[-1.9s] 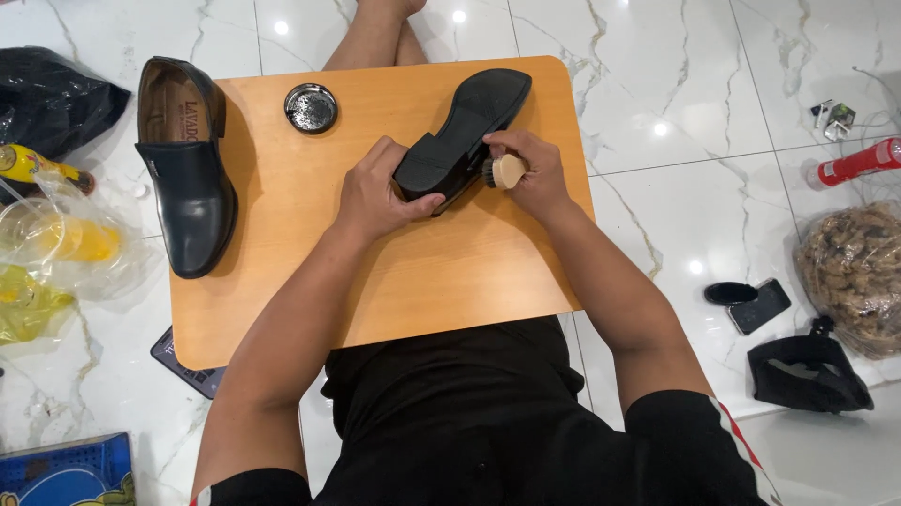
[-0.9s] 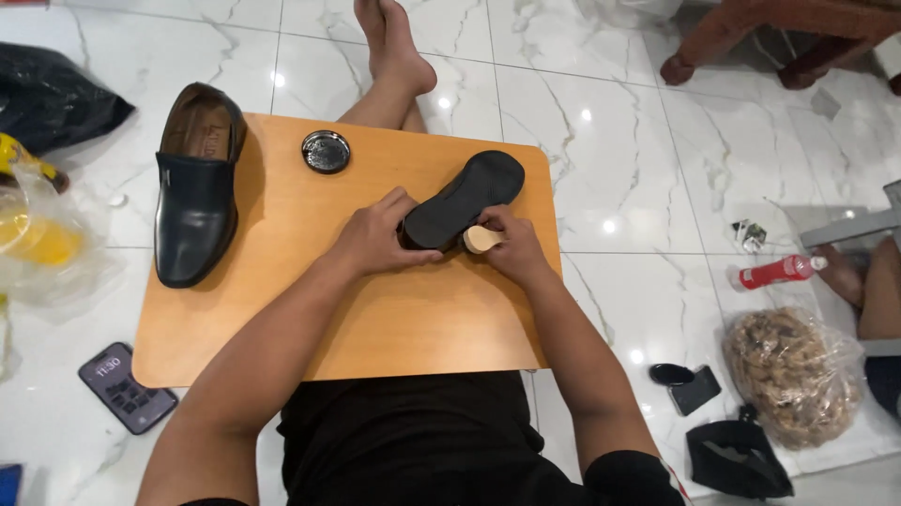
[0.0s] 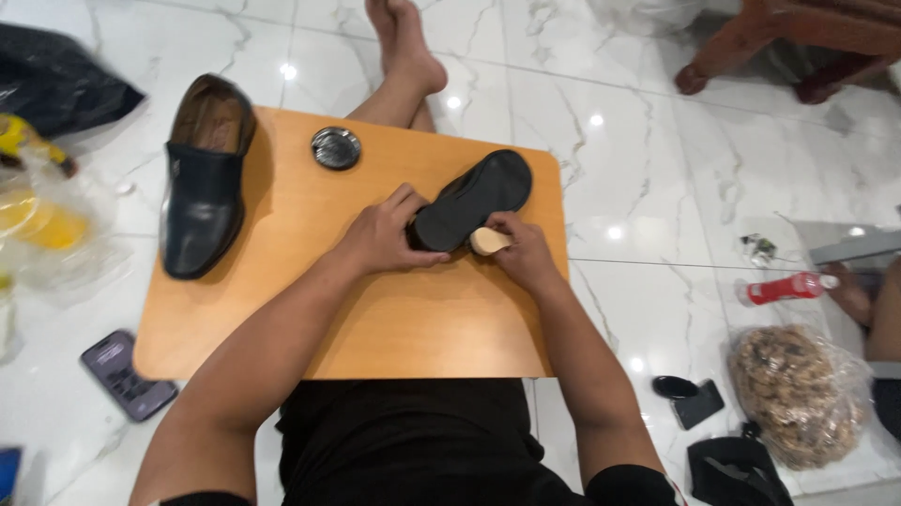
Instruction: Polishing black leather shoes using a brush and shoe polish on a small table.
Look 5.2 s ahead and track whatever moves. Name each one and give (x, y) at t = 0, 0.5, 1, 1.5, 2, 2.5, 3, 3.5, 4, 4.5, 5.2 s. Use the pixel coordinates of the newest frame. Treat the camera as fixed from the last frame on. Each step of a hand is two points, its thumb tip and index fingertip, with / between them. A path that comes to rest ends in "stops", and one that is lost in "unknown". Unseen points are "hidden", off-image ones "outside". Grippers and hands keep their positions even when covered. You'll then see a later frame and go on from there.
black leather loafer: (470, 201) (464, 227) (469, 222) (490, 207) (489, 205) (482, 205) (479, 193) stops
wooden-handled shoe brush: (489, 242) (501, 253) (509, 244) (516, 245) (550, 216) (575, 216) (536, 190) (535, 189) (495, 200) (469, 210) (488, 199)
left hand: (447, 259)/(427, 213) (447, 278)/(425, 227) (457, 270)/(437, 215) (480, 258)/(462, 201) (459, 236)/(434, 193) (444, 239)/(426, 188) (423, 193)/(414, 180) (456, 239)/(432, 184) (442, 272)/(435, 180) (434, 265)/(437, 179) (437, 263)/(438, 175)
right hand: (484, 244)/(487, 228) (501, 256)/(501, 238) (499, 253)/(509, 234) (512, 248)/(513, 229) (543, 211)/(539, 211) (554, 207)/(544, 216) (530, 209)/(545, 192) (535, 205)/(542, 187) (501, 222)/(498, 198) (479, 236)/(470, 230) (490, 225)/(484, 199)

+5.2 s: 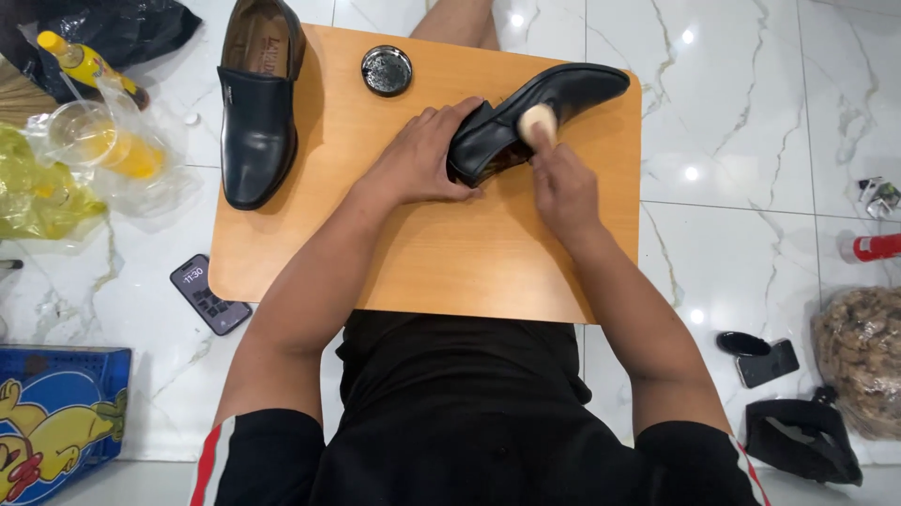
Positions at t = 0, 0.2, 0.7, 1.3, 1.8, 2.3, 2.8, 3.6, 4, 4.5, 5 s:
black leather loafer: (528, 118) (530, 119) (529, 116) (534, 110) (546, 105) (542, 102) (542, 112) stops
wooden-handled shoe brush: (538, 128) (484, 172) (525, 138) (524, 134) (538, 132) (532, 131) (531, 142) (549, 115) (535, 117) (557, 111) (558, 111)
left hand: (476, 201)/(481, 99) (476, 199)/(482, 98) (470, 196)/(481, 100) (472, 191)/(482, 92) (497, 177)/(487, 87) (495, 170)/(482, 85) (487, 180)/(483, 91) (484, 174)/(473, 90) (485, 185)/(476, 91) stops
right hand: (538, 159)/(532, 128) (499, 195)/(478, 172) (525, 167)/(518, 130) (518, 179)/(525, 126) (526, 178)/(547, 117) (526, 175)/(535, 119) (518, 187)/(532, 129) (530, 152)/(553, 103) (530, 151)/(535, 108) (545, 146)/(554, 102) (545, 147)/(559, 99)

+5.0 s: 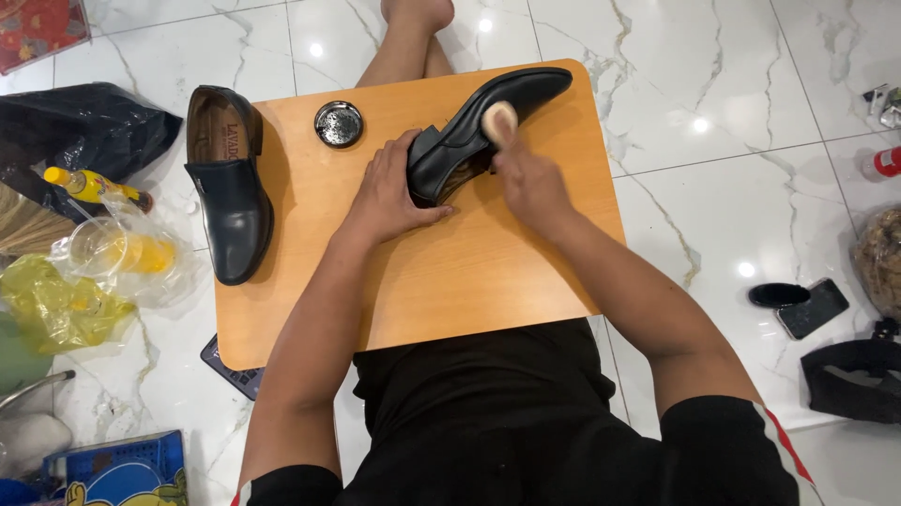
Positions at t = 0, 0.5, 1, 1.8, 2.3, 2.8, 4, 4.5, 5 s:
wooden-handled shoe brush: (500, 125) (507, 116) (554, 72) (480, 121) (472, 123) (463, 134) (524, 81) stops
right hand: (499, 160)/(496, 115) (502, 153)/(498, 109) (547, 109)/(558, 64) (492, 155)/(492, 121) (487, 155)/(473, 124) (491, 167)/(467, 130) (527, 121)/(530, 77) stops

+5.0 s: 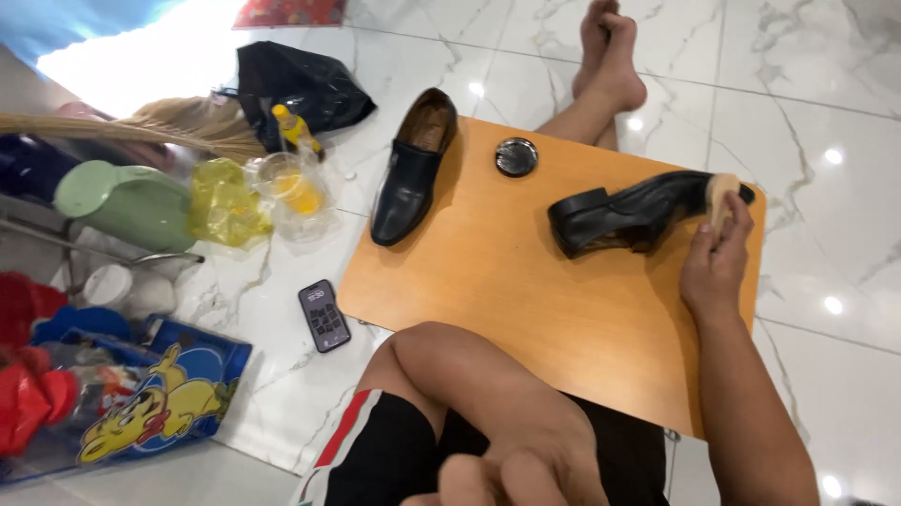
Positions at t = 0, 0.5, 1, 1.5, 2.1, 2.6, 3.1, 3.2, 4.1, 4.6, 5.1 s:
black leather loafer: (642, 214) (670, 209) (662, 206) (664, 208) (663, 208) (665, 208) (665, 204) (663, 203) (661, 206) (633, 204) (638, 195)
wooden-handled shoe brush: (721, 195) (739, 194) (736, 187) (737, 186) (732, 206) (733, 186) (765, 183) (795, 188) (724, 179) (717, 185) (707, 185)
left hand: outside (628, 258)/(636, 205) (610, 243)/(629, 192) (608, 244)/(627, 193) (608, 243)/(627, 193) (609, 244)/(626, 194) (610, 242)/(627, 192) (609, 241)/(626, 192) (608, 242)/(625, 191) (609, 223)/(618, 178) (586, 226)/(593, 181)
right hand: (706, 230)/(727, 195) (720, 227)/(744, 188) (719, 226)/(735, 184) (722, 224)/(741, 184) (742, 224)/(741, 204) (735, 216)/(728, 224) (765, 207)/(730, 222) (778, 211)/(740, 222) (742, 206)/(709, 219) (756, 210)/(728, 223) (718, 207)/(693, 229)

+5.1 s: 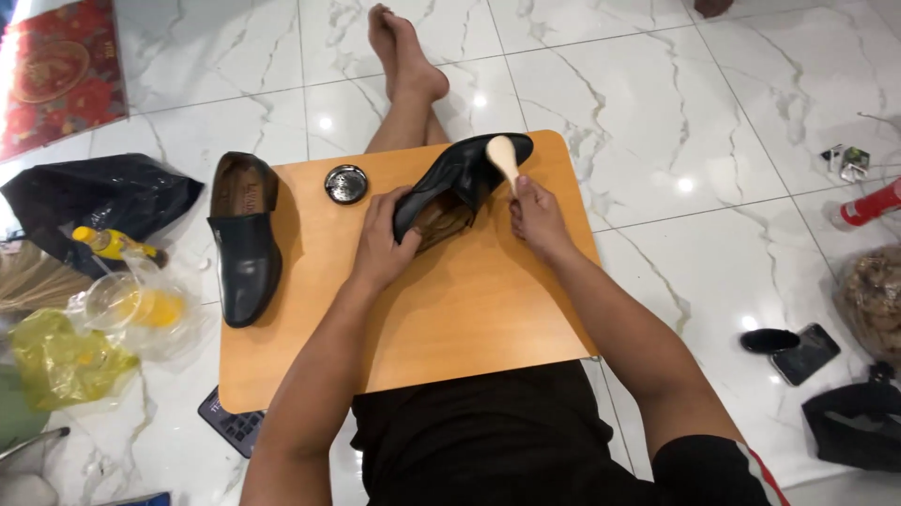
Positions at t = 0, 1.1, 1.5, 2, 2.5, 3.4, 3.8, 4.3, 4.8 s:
wooden-handled shoe brush: (504, 157) (522, 148) (522, 150) (507, 158) (477, 192) (496, 187) (514, 180) (532, 161) (503, 182)
left hand: (419, 229)/(410, 186) (407, 225)/(401, 188) (404, 226)/(399, 187) (408, 222)/(403, 183) (405, 223)/(400, 184) (436, 263)/(411, 198) (421, 267)/(412, 200) (436, 256)/(418, 198) (435, 255)/(416, 199)
right hand: (520, 174)/(510, 199) (533, 170)/(528, 194) (534, 171)/(528, 195) (524, 193)/(516, 207) (501, 203)/(502, 226) (511, 201)/(504, 194) (507, 186)/(519, 180) (524, 167)/(539, 180) (509, 192)/(516, 191)

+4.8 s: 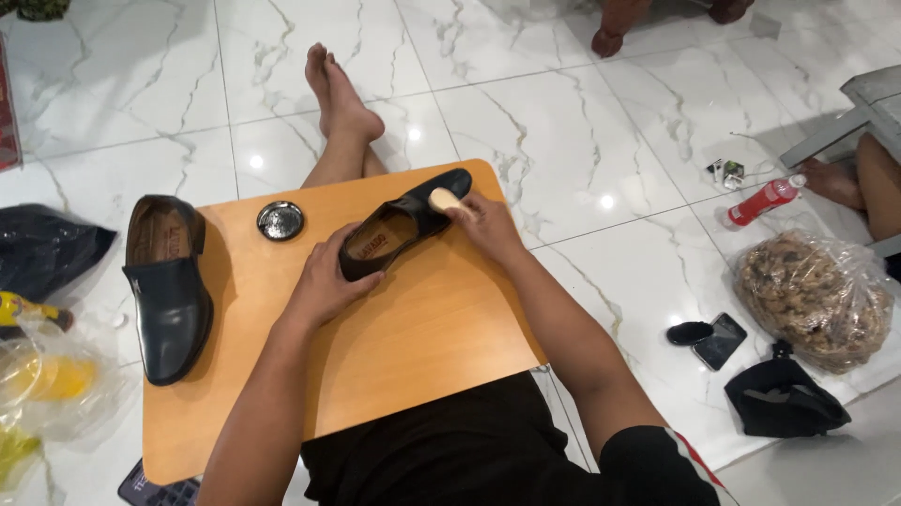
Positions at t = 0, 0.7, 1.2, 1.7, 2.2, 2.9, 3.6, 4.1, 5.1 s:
black leather loafer: (403, 224) (404, 223) (387, 216) (383, 209) (384, 210) (391, 209) (393, 215) stops
wooden-handled shoe brush: (445, 201) (458, 186) (438, 204) (461, 172) (415, 222) (397, 239) (410, 223) (423, 218) (386, 288)
left hand: (385, 279)/(361, 225) (387, 280)/(360, 226) (362, 246)/(337, 224) (356, 241)/(337, 228) (352, 237)/(343, 239) (343, 238)/(345, 239) (389, 271)/(343, 225) (384, 268)/(339, 221) (394, 271)/(353, 224)
right hand: (452, 210)/(459, 209) (460, 195)/(466, 205) (440, 215)/(443, 225) (459, 187)/(468, 208) (410, 241)/(429, 244) (399, 254)/(412, 255) (407, 244)/(426, 246) (414, 240)/(433, 242) (390, 297)/(413, 278)

